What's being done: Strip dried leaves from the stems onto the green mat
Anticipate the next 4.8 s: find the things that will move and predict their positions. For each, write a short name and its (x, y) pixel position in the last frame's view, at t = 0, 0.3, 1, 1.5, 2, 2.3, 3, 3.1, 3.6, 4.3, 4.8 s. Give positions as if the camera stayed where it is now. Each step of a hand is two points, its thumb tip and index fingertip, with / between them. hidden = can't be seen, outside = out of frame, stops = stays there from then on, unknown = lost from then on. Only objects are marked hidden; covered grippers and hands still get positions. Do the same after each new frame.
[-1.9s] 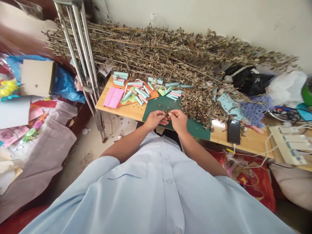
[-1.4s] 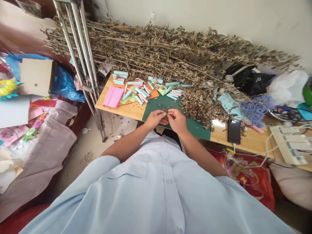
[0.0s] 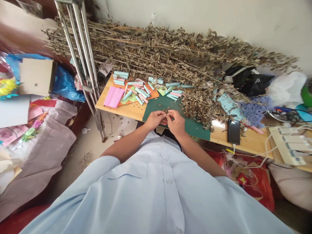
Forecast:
right hand: (168, 116)/(168, 111) (168, 116)/(167, 112) (169, 115)/(169, 111) (169, 114)/(170, 109) (168, 126)/(168, 125) (170, 120)/(169, 118) (168, 117)/(167, 113) (168, 117)/(167, 112) (169, 114)/(170, 110) (168, 117)/(166, 118) (169, 117)/(166, 118)

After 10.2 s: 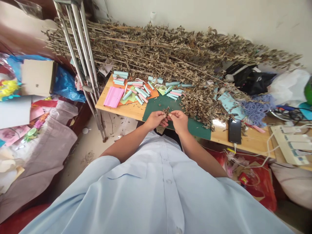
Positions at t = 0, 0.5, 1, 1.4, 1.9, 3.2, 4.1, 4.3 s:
right hand: (169, 114)/(170, 113) (172, 113)/(169, 112) (165, 121)/(163, 118) (166, 118)/(163, 118) stops

